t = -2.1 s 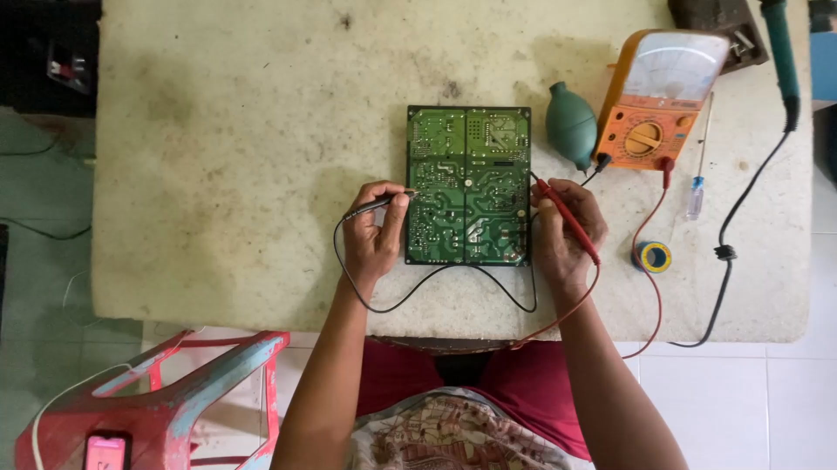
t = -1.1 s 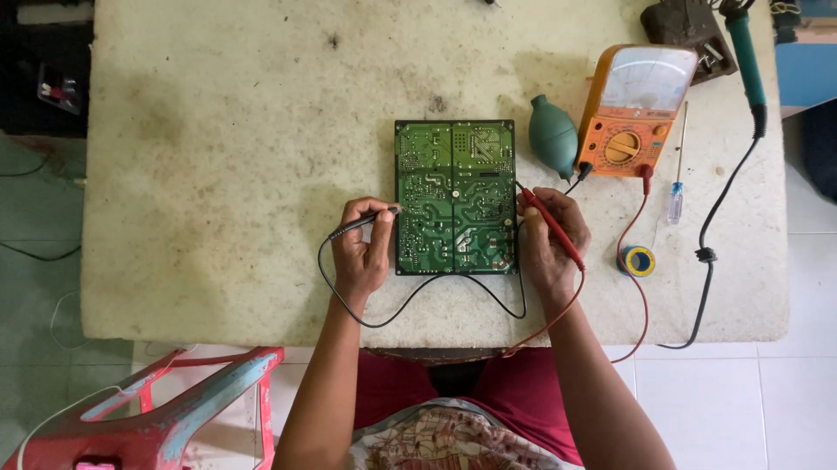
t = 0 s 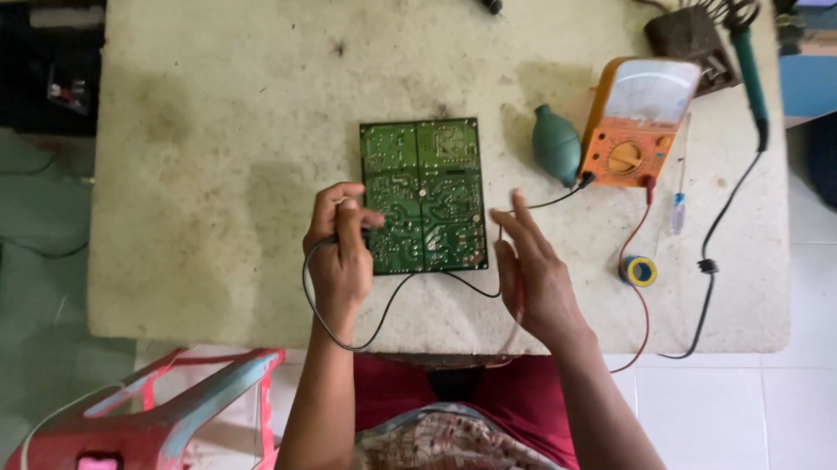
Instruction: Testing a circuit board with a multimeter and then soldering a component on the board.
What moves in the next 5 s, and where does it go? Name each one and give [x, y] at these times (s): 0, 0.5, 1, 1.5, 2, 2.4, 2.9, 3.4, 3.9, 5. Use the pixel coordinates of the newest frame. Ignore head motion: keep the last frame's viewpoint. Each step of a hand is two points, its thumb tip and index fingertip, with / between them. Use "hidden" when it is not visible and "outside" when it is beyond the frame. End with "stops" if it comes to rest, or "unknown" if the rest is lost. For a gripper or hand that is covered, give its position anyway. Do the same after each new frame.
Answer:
green and brown circuit board: [422, 196] [425, 190] [465, 149] [472, 202] [458, 184] [454, 184] [456, 194] stops
black multimeter probe: [335, 236] [354, 242] [438, 270] [436, 322] [397, 266] [397, 269] [414, 275] [407, 275] stops
red multimeter probe: [518, 290] [496, 279] [522, 278] [542, 271] [545, 241] [521, 264] [539, 259] stops
left hand: [355, 200]/[368, 191] [389, 242]/[367, 221] [443, 242]/[451, 213] [463, 294]/[458, 257] [418, 263]/[403, 233] [412, 264]/[399, 238] [422, 279]/[413, 254] stops
right hand: [501, 240]/[492, 211] [471, 252]/[471, 236] [500, 243]/[491, 220] [516, 246]/[530, 204] [513, 220]/[510, 177] [514, 241]/[494, 207] [507, 264]/[514, 228] [503, 260]/[518, 234] stops

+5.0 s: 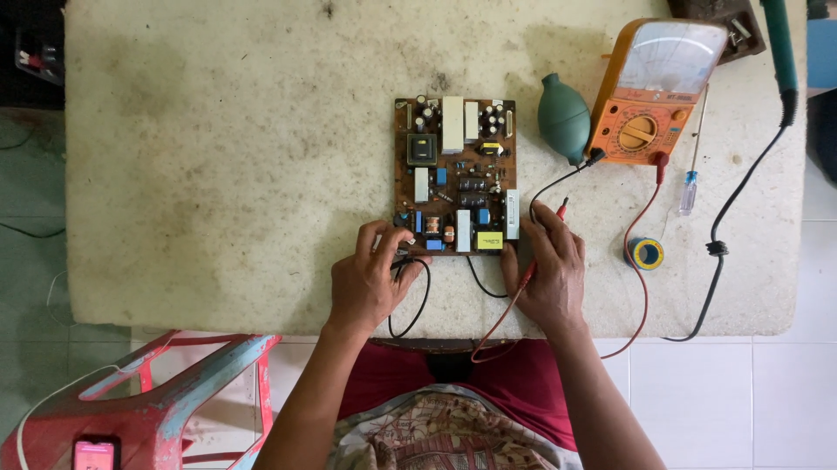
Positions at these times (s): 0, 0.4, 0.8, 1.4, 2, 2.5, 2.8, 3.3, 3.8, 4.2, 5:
black multimeter probe: [399, 262] [394, 263] [365, 245] [363, 245] [366, 245] [366, 245] [362, 237] [370, 252] stops
red multimeter probe: [544, 242] [546, 243] [475, 274] [465, 278] [463, 282] [466, 283] [468, 258] [473, 240] stops
left hand: [423, 265]/[410, 235] [413, 256]/[401, 230] [336, 234]/[364, 217] [391, 240]/[385, 233] [390, 242]/[379, 240] [395, 240]/[382, 241] [389, 234]/[378, 236] [397, 246]/[385, 246] stops
right hand: [502, 247]/[518, 221] [505, 247]/[519, 223] [441, 266]/[454, 256] [437, 263]/[443, 261] [438, 273]/[445, 265] [440, 270]/[446, 266] [439, 261]/[445, 252] [438, 239]/[442, 231] [440, 237]/[444, 231] [439, 238]/[441, 230] [429, 240]/[433, 232]

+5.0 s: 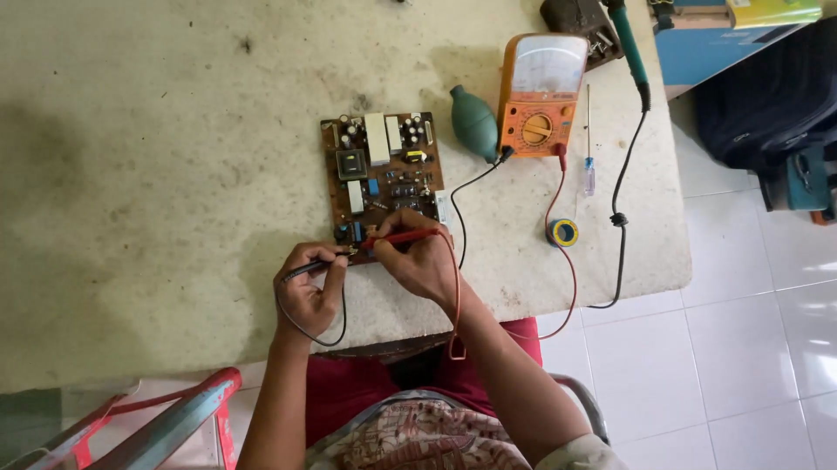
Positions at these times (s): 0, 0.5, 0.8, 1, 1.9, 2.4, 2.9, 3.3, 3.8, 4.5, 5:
green and brown circuit board: [383, 185] [383, 185] [383, 185] [388, 185] [308, 199] [356, 182] [368, 164] [387, 164] [378, 174] [372, 158] [366, 156]
black multimeter probe: [314, 266] [301, 266] [322, 266] [338, 264] [266, 246] [266, 226] [289, 213] [487, 351] [471, 422] [513, 266] [529, 208]
red multimeter probe: [404, 236] [427, 245] [441, 271] [448, 263] [360, 334] [449, 282] [456, 257] [440, 294] [558, 421] [541, 238] [486, 207]
left hand: [342, 255]/[330, 262] [328, 255]/[318, 260] [330, 260]/[332, 246] [355, 260]/[336, 235] [307, 231]/[296, 228] [307, 206]/[315, 214] [311, 187]/[275, 169] [489, 361]/[477, 364] [377, 275]/[357, 225] [338, 240]/[337, 224] [317, 195]/[275, 167]
right hand: [367, 244]/[370, 237] [397, 238]/[384, 223] [425, 243]/[449, 218] [420, 241]/[453, 226] [314, 289]/[311, 267] [414, 255]/[430, 235] [422, 239]/[438, 213] [432, 369]/[403, 322] [498, 384]/[454, 377] [546, 234]/[528, 201] [646, 85]/[636, 97]

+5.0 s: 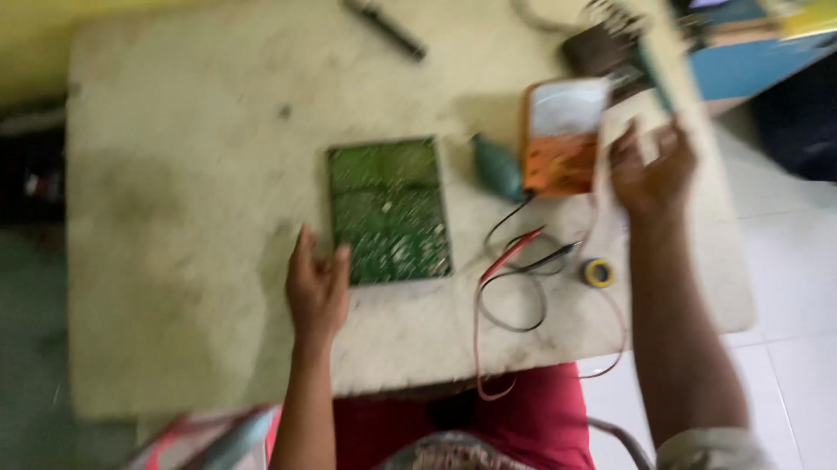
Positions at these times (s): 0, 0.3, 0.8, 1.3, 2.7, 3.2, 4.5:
teal soldering iron: [654, 78] [651, 72] [538, 235] [510, 261] [523, 271] [523, 272] [515, 274]
left hand: [343, 253]/[306, 227] [346, 238]/[341, 235] [349, 253]/[337, 247] stops
right hand: [672, 121]/[663, 133] [682, 72]/[661, 90] [576, 257]/[555, 235] [481, 288]/[491, 284] [521, 270]/[519, 257] [520, 271]/[519, 256] [507, 272]/[506, 259]

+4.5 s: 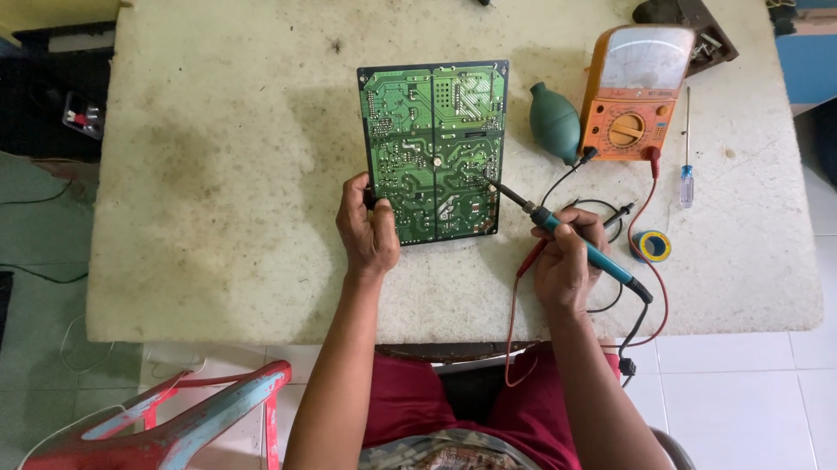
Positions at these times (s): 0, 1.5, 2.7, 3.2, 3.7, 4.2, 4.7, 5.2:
teal soldering iron: [568, 236] [551, 228] [550, 226] [550, 226] [553, 220] stops
right hand: [561, 231]/[560, 219] [542, 219]/[539, 209] [539, 219]/[536, 207] [538, 219]/[535, 208] [547, 209]/[539, 196] [540, 204]/[534, 193] stops

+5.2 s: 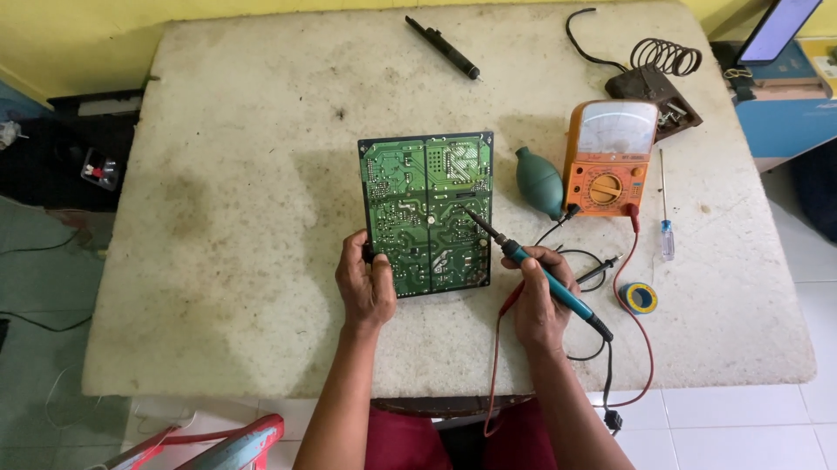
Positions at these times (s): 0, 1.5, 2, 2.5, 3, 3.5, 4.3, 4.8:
right hand: [527, 260]/[520, 248] [544, 258]/[538, 249] [539, 260]/[535, 250] [539, 262]/[535, 251] [544, 264]/[541, 254] stops

